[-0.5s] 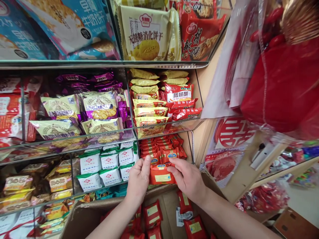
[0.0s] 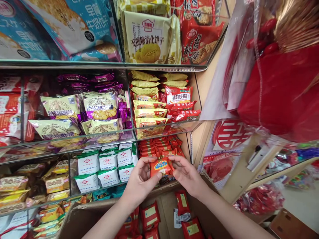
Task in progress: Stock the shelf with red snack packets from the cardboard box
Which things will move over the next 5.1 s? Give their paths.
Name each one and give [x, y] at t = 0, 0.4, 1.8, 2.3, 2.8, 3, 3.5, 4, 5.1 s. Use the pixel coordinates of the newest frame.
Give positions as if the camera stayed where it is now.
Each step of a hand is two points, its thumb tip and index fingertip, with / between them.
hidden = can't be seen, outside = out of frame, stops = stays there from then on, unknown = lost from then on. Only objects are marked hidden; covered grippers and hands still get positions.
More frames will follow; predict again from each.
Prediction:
red snack packet: [161, 167] [168, 159] hidden hidden hidden hidden hidden hidden hidden
red snack packet: [183, 201] [183, 201] [183, 201] [183, 201] [186, 204] [187, 200] [183, 222] [163, 182] [178, 167]
white paper label: [180, 218] [180, 218] [180, 218] [180, 218] [180, 218] [181, 217] [166, 226] stops
left hand: [160, 173]/[155, 162] [161, 171]/[154, 156] [160, 173]/[164, 173] [162, 175]/[166, 176] [165, 181]/[168, 183] [166, 181]/[168, 183] [166, 175]/[166, 175] [154, 166]/[152, 178] [158, 167]/[161, 161]
right hand: [172, 172]/[169, 160] [171, 157]/[174, 151] [146, 140]/[147, 136] outside/[175, 233] [190, 226]/[182, 218] [190, 224]/[182, 217] [187, 223]/[182, 214] [162, 163]/[164, 170] [185, 153]/[184, 160]

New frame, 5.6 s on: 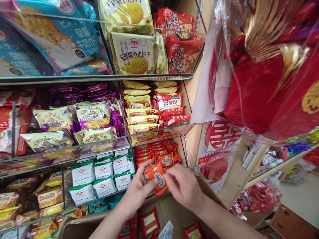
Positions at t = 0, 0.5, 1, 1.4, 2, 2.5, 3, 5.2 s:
red snack packet: [157, 177] [157, 175] [159, 171] [156, 163] [156, 154] hidden hidden hidden
left hand: [160, 178]/[154, 160] [162, 183]/[152, 157] [154, 174]/[147, 163] [151, 174]/[144, 160] [152, 176]/[151, 169] [153, 178]/[156, 175] [153, 178]/[158, 176] [153, 173]/[155, 175]
right hand: [164, 177]/[164, 178] [161, 178]/[158, 157] [163, 172]/[160, 163] [157, 164]/[154, 154] [160, 154]/[158, 154] [146, 141]/[141, 136] [140, 151]/[141, 141] unknown

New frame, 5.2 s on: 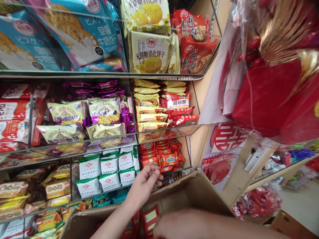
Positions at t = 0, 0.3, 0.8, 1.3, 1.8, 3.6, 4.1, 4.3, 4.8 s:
red snack packet: hidden [161, 172] [167, 174] [166, 167] [147, 149] stops
left hand: [159, 170]/[160, 172] [149, 161]/[158, 171] [156, 168]/[158, 179] [158, 169]/[158, 163] [167, 180]/[165, 169] [170, 183]/[167, 181] [170, 184]/[167, 183] [167, 180]/[169, 178] [150, 164]/[154, 177]

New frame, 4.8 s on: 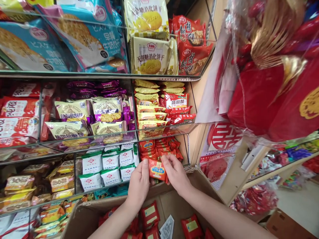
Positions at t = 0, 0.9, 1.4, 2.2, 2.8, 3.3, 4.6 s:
red snack packet: [158, 171] [165, 147] [163, 146] [162, 146] hidden hidden hidden
left hand: [150, 161]/[153, 173] [159, 172]/[160, 166] [163, 172]/[157, 161] [162, 173]/[159, 164] [160, 173]/[157, 167] [161, 172]/[157, 164] [163, 174]/[160, 168]
right hand: [162, 157]/[162, 164] [164, 149]/[167, 145] [151, 149]/[155, 145] [153, 146]/[156, 143] [161, 190]/[166, 191] [153, 147]/[153, 145] outside

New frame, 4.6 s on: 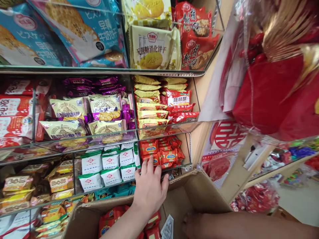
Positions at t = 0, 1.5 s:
left hand: [165, 174]/[161, 168] [166, 167]/[164, 162]
right hand: outside [178, 160]/[184, 171]

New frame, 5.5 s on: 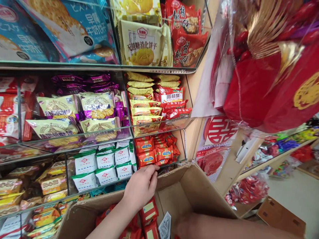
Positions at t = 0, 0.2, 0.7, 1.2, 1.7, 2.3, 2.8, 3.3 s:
red snack packet: hidden [164, 200] [151, 173] [155, 169] [156, 175] [158, 168] [170, 179] [163, 170]
left hand: [156, 172]/[160, 170] [154, 168]/[160, 170] [144, 157]/[146, 167] [147, 156]/[149, 166] [159, 178]/[158, 159] [150, 160]/[154, 158] [164, 176]/[160, 158] [162, 167]/[159, 161]
right hand: outside [170, 206]/[166, 199] [155, 162]/[158, 166] [161, 168]/[162, 159] [162, 172]/[159, 156] [161, 168]/[163, 160] [170, 167]/[164, 160] [168, 166]/[166, 155]

